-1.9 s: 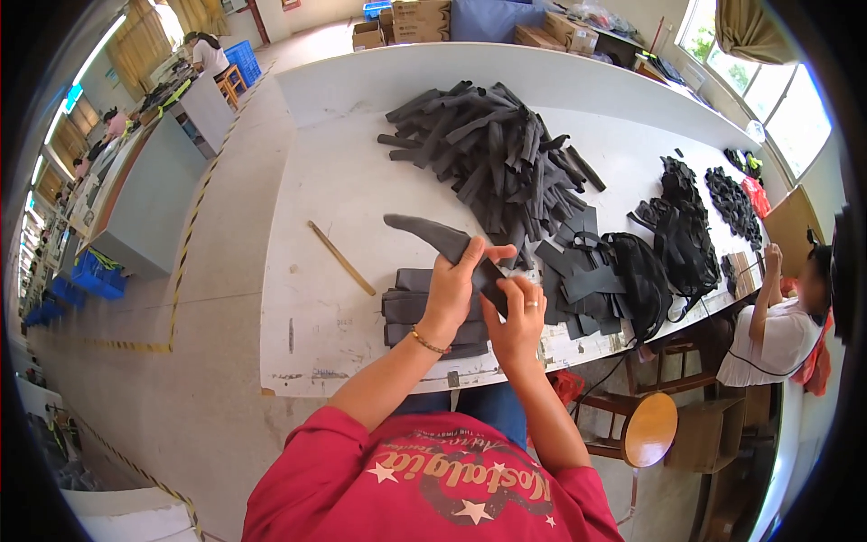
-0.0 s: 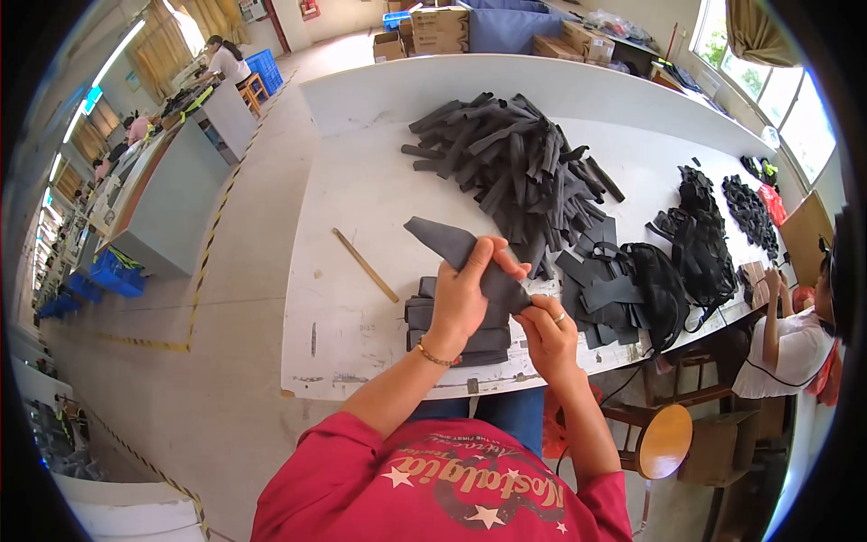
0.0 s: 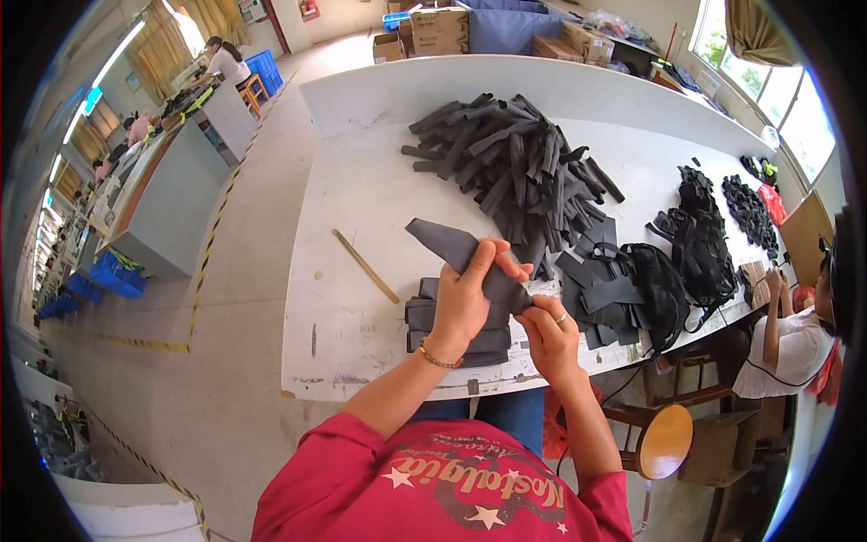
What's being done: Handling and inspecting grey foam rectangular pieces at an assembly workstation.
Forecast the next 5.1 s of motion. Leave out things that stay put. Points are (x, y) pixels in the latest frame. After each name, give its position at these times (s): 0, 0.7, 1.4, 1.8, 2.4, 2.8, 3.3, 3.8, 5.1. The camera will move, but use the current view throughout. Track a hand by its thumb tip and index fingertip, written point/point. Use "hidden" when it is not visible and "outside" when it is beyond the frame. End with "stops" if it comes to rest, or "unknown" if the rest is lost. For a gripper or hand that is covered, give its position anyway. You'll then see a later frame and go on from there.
grey fabric sleeve: (469, 259) (455, 255) (453, 259) (454, 264) (462, 258) (483, 267) (499, 270) (485, 261) (461, 283)
left hand: (486, 242)/(505, 248) (478, 251)/(499, 256) (471, 234)/(490, 243) (470, 242)/(490, 243) (456, 232)/(486, 231) (458, 237)/(484, 235) (463, 253)/(470, 254) (477, 267)/(481, 271) (435, 278)/(427, 278)
right hand: (519, 318)/(527, 313) (507, 310)/(513, 304) (511, 317)/(518, 311) (508, 314)/(516, 308) (503, 285)/(515, 288) (531, 283)/(521, 286) (528, 313)/(532, 299) (528, 285)/(528, 278) (506, 283)/(511, 277)

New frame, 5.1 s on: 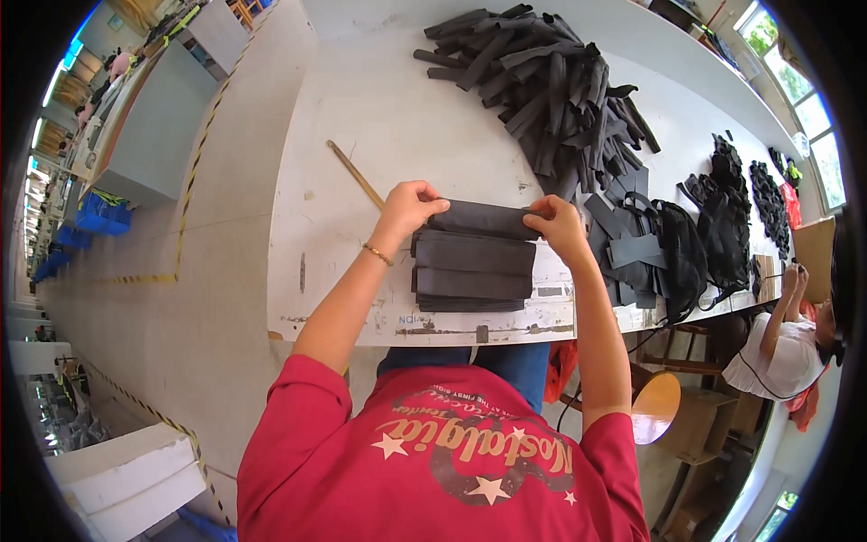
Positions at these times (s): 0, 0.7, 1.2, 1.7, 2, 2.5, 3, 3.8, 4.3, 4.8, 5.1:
grey fabric sleeve: (484, 220) (455, 218) stops
grey fabric sleeve: hidden (580, 194) (594, 209) (585, 215) (564, 208) (579, 215) (600, 214) (544, 198) (572, 221) (557, 223) (545, 224)
dark grey foam strip: hidden hidden hidden (615, 251) (620, 250) (556, 247) (566, 244) (545, 256) hidden hidden hidden
left hand: (446, 205)/(437, 204) (510, 198)/(507, 197) (527, 203)/(532, 210) (525, 202)/(526, 201) (514, 191)/(512, 191) (522, 191)/(525, 191) (537, 198)/(530, 182) (537, 203)/(557, 202) (526, 177)/(543, 172) (533, 210)/(554, 207) (523, 203)/(546, 202)
right hand: (527, 220)/(532, 213) (561, 193)/(570, 203) (622, 261)/(633, 236) (619, 263)/(621, 257) (610, 254)/(625, 244) (566, 270)/(575, 247) (560, 259)/(580, 229) (533, 260)/(548, 246) (554, 263)/(565, 255) (543, 259)/(550, 253) (536, 264)/(543, 255)

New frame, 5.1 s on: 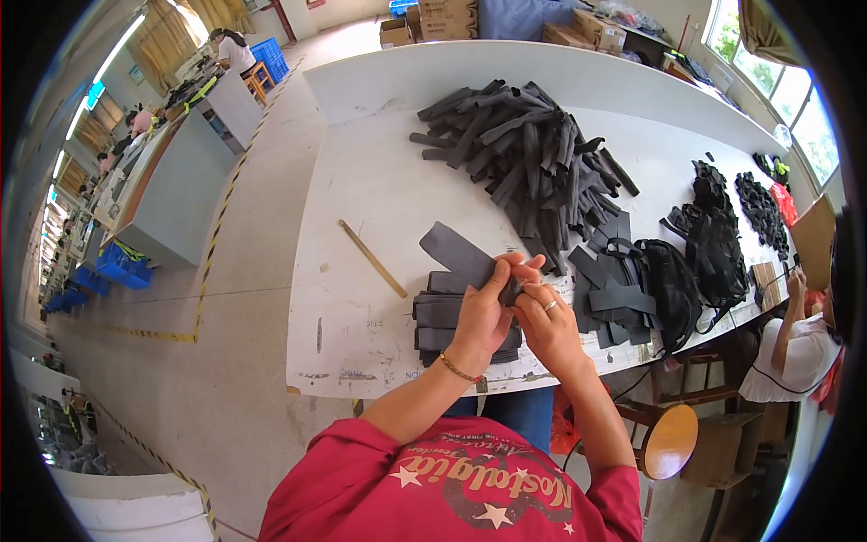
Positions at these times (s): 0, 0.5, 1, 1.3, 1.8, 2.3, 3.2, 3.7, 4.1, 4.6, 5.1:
grey fabric sleeve: (470, 262) (470, 258) (472, 280) (478, 269) (443, 283) stops
grey fabric sleeve: hidden hidden hidden hidden hidden (527, 258) (488, 252) (487, 254) (496, 258) (479, 239) (463, 244)
dark grey foam strip: hidden hidden hidden hidden hidden hidden (568, 304) (553, 313) (544, 295) (529, 309) hidden
left hand: (498, 260)/(518, 257) (477, 248)/(498, 237) (435, 252)/(445, 242) (450, 251)/(446, 250) (468, 262)/(463, 256) (523, 256)/(535, 262) (495, 247)/(497, 247) (496, 246)/(503, 246) (509, 256)/(510, 247) (523, 256)/(537, 253) (508, 258)/(530, 264)
right hand: (518, 312)/(521, 303) (551, 286)/(534, 273) (522, 294)/(530, 294) (526, 263)/(529, 264) (565, 245)/(574, 246) (574, 299)/(580, 290) (558, 319)/(580, 302) (544, 328)/(559, 308) (558, 309)/(563, 296) (519, 308)/(538, 287) (513, 317)/(524, 302)

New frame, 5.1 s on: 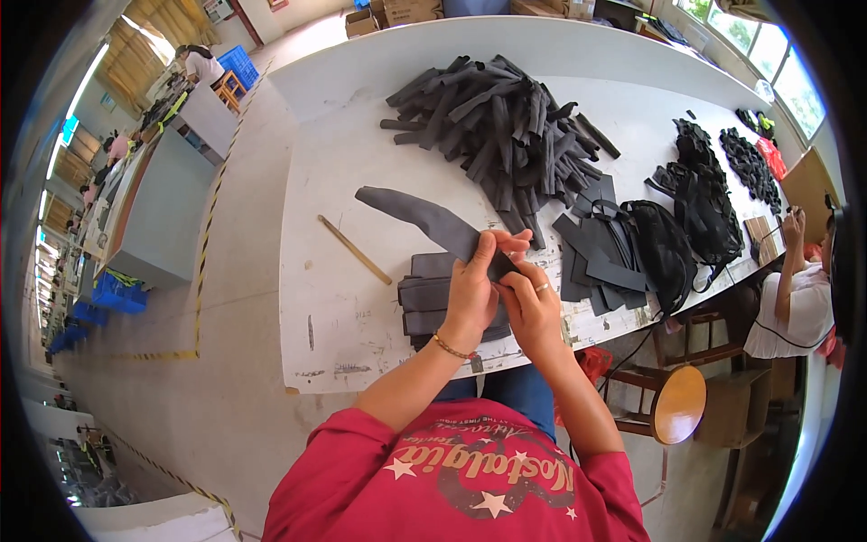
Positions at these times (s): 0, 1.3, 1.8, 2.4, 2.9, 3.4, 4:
grey fabric sleeve: (438, 224) (442, 237) (444, 242) (447, 244) (447, 247) (451, 246) (476, 248)
left hand: (484, 233)/(508, 236) (457, 215)/(477, 229) (436, 213)/(453, 208) (452, 227)/(474, 222) (455, 233)/(476, 228) (448, 227)/(472, 217) (420, 219)/(430, 214)
right hand: (498, 293)/(507, 276) (511, 299)/(517, 296) (499, 292)/(505, 284) (508, 285)/(511, 282) (505, 286)/(507, 279) (542, 261)/(521, 256) (534, 250)/(542, 248)

